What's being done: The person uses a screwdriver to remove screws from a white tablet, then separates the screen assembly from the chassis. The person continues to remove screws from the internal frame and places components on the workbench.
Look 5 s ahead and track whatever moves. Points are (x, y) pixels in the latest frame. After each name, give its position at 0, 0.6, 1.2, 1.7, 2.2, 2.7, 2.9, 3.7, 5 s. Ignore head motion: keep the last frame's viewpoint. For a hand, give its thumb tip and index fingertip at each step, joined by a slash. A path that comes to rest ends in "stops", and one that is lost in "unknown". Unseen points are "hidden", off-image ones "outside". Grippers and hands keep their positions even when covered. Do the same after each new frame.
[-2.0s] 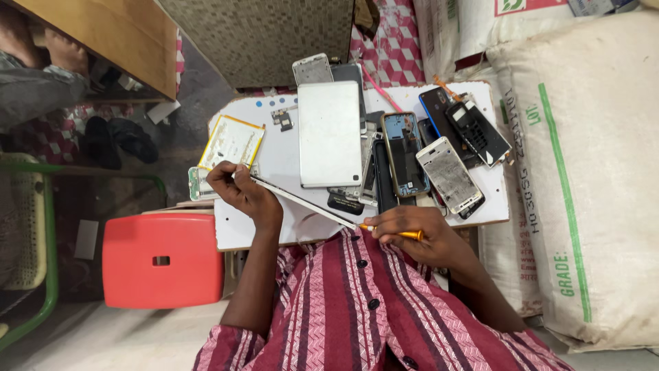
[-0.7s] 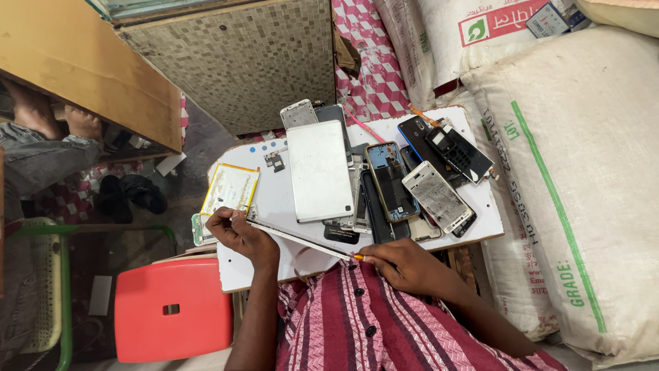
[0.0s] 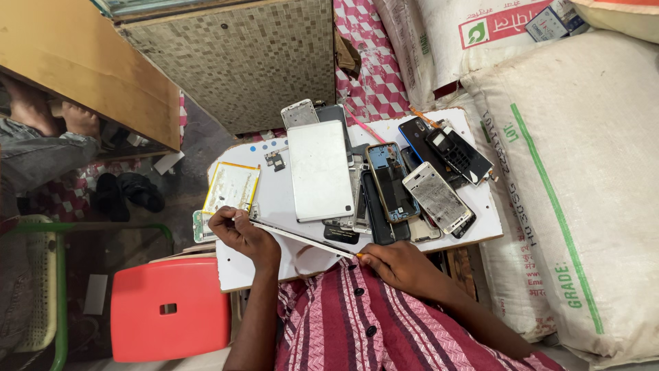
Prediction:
white tablet with black screen: (299, 239) (300, 240) (303, 236) (303, 237) (305, 238) (305, 232) (302, 226) (300, 237) (296, 237)
left hand: (238, 214)/(233, 213) (239, 215)/(234, 213) (240, 214)/(236, 213) (241, 215)/(235, 214) (246, 214)/(242, 214) (293, 225)/(275, 226) (355, 266)/(346, 254) (361, 263)/(353, 255) (342, 280)/(341, 278)

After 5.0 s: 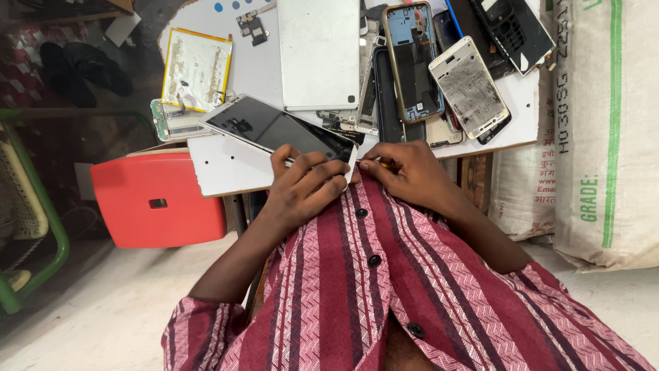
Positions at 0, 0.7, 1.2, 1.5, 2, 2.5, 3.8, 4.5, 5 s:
white tablet with black screen: (280, 134) (281, 134) (282, 136) (280, 128) (279, 125) (278, 124) (298, 99) (292, 132) (293, 136)
orange screwdriver: hidden hidden hidden hidden hidden hidden (395, 164) (364, 143) (366, 165)
left hand: (340, 184)/(338, 182) (341, 184)/(340, 179) (351, 182)/(321, 182) (346, 179)/(320, 179) (347, 177)/(315, 179) (346, 177)/(311, 181) (332, 159)/(306, 169) (334, 184)/(295, 199) (353, 198)/(348, 152)
right hand: (364, 165)/(363, 164) (360, 160)/(367, 163) (366, 162)/(363, 164) (366, 158)/(362, 160) (364, 153)/(362, 163) (364, 151)/(359, 165) (374, 173)/(374, 160) (362, 141)/(353, 132) (365, 165)/(356, 154)

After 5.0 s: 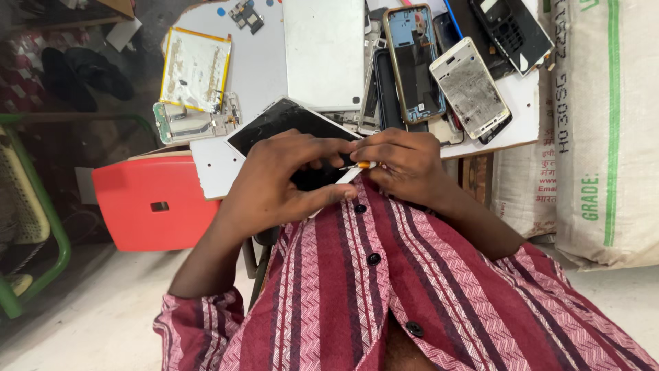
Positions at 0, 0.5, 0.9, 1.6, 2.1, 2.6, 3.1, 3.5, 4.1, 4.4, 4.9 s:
white tablet with black screen: (293, 134) (299, 130) (294, 122) (284, 117) stops
orange screwdriver: (366, 165) (363, 161) (353, 154) (350, 155) (350, 156) (358, 155) (386, 148) (377, 156) (364, 161) (369, 158) (365, 149)
left hand: (352, 197)/(347, 152) (329, 173)/(323, 166) (324, 158)/(318, 152) (315, 159)/(309, 152) (312, 158)/(309, 150) (324, 156)/(319, 147) (265, 125)/(263, 122) (331, 153)/(334, 142) (319, 163)/(319, 156) (337, 172)/(330, 150) (334, 136)/(341, 129)
right hand: (364, 165)/(355, 154) (366, 158)/(362, 151) (357, 156)/(355, 147) (352, 167)/(359, 153) (352, 168)/(361, 156) (360, 167)/(365, 155) (385, 150)/(385, 147) (378, 161)/(380, 158) (375, 155)/(393, 179) (383, 149)/(394, 176) (370, 152)/(381, 163)

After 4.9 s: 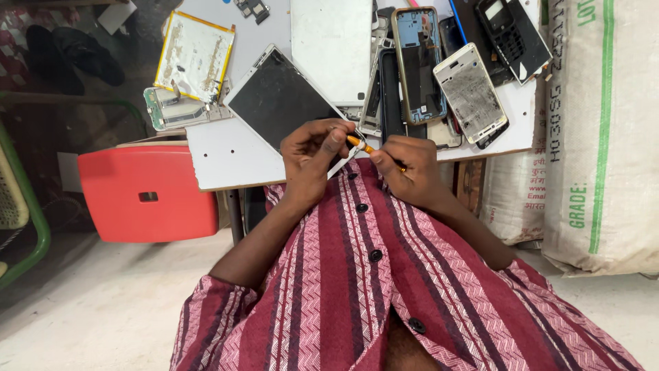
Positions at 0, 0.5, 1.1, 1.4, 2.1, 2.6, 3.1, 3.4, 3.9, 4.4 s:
white tablet with black screen: (292, 111) (292, 111) (292, 111) (292, 111) (292, 111) (277, 123) (272, 123) (259, 118) (278, 134) (283, 111)
orange screwdriver: (369, 149) (363, 151) (363, 150) (367, 151) (362, 141) (337, 154) (331, 169) (332, 158) (323, 135) (330, 129)
left hand: (339, 135)/(345, 128) (328, 123)/(333, 119) (332, 127)/(341, 123) (275, 97)/(285, 96) (240, 129)/(238, 116) (228, 124)/(216, 97) (222, 117)/(214, 100) (206, 108)/(194, 95) (279, 87)/(260, 64) (287, 98)/(285, 85)
right hand: (374, 153)/(384, 164) (358, 159)/(368, 163) (362, 159)/(373, 165) (368, 157)/(374, 165) (368, 146)/(365, 131) (337, 175)/(328, 144) (330, 178)/(318, 157) (325, 173)/(315, 139) (308, 161)/(304, 117) (310, 154)/(310, 121)

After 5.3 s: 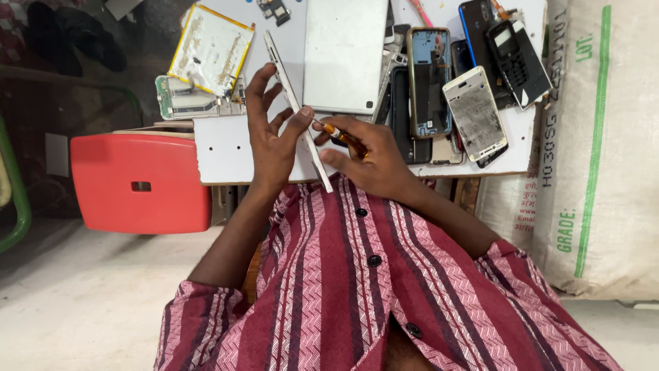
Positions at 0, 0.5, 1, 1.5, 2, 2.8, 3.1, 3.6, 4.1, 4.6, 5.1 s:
white tablet with black screen: (298, 111) (296, 112) (293, 112) (296, 111) (294, 113) (295, 112) (294, 112) (289, 112) (283, 112) (279, 107) (278, 105)
orange screwdriver: (343, 137) (350, 143) (372, 155) (368, 160) (369, 162) (368, 173) (370, 171) (371, 187) (369, 201) (369, 187) (369, 171)
left hand: (308, 114)/(269, 72) (304, 113)/(271, 78) (303, 113)/(276, 83) (305, 115)/(288, 91) (304, 114)/(290, 94) (306, 113)/(301, 100) (306, 113)/(301, 103) (298, 112)/(293, 107) (289, 107)/(285, 102) (269, 106)/(267, 102) (262, 106)/(243, 94)
right hand: (321, 156)/(319, 123) (354, 188)/(346, 136) (361, 159)/(342, 155) (353, 168)/(339, 163) (354, 168)/(339, 165) (333, 177)/(336, 168) (337, 172)/(338, 164) (337, 194)/(337, 181) (337, 208)/(339, 196) (347, 198)/(342, 186) (353, 178)/(348, 170)

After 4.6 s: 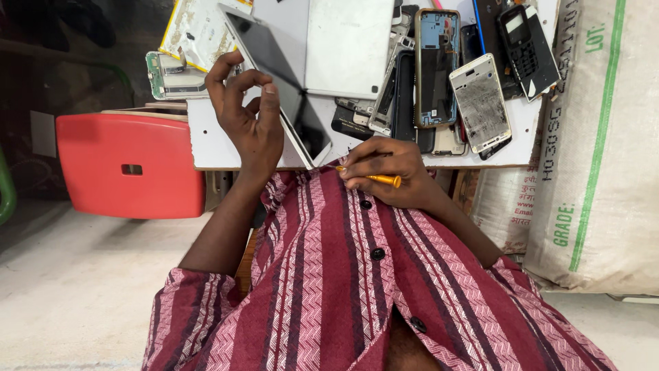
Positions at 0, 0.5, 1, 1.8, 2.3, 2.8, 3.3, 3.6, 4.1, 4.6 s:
white tablet with black screen: (280, 88) (279, 85) (287, 82) (296, 71) (297, 72) (298, 71) (298, 72) (291, 66) (290, 71) (255, 76)
orange screwdriver: (373, 177) (373, 160) (376, 162) (393, 173) (394, 177) (393, 180) (422, 163) hidden hidden hidden
silver tablet back cover: (349, 33) (349, 33) (349, 33) (349, 33) (349, 33) (349, 33) (349, 33) (349, 33) (361, 22) (364, 49)
left hand: (270, 87)/(268, 83) (263, 86)/(242, 72) (281, 96)/(252, 75) (341, 140)/(321, 116) (351, 142)/(330, 106) (353, 143)/(329, 104) (354, 139)/(330, 103) (337, 127)/(315, 85) (295, 111)/(242, 48) (242, 110)/(152, 45)
right hand: (350, 187)/(345, 175) (356, 166)/(351, 158) (358, 168)/(355, 161) (372, 181)/(371, 170) (371, 182)/(372, 172) (372, 183)/(373, 174) (409, 161)/(404, 158) outside/(445, 8) outside unknown

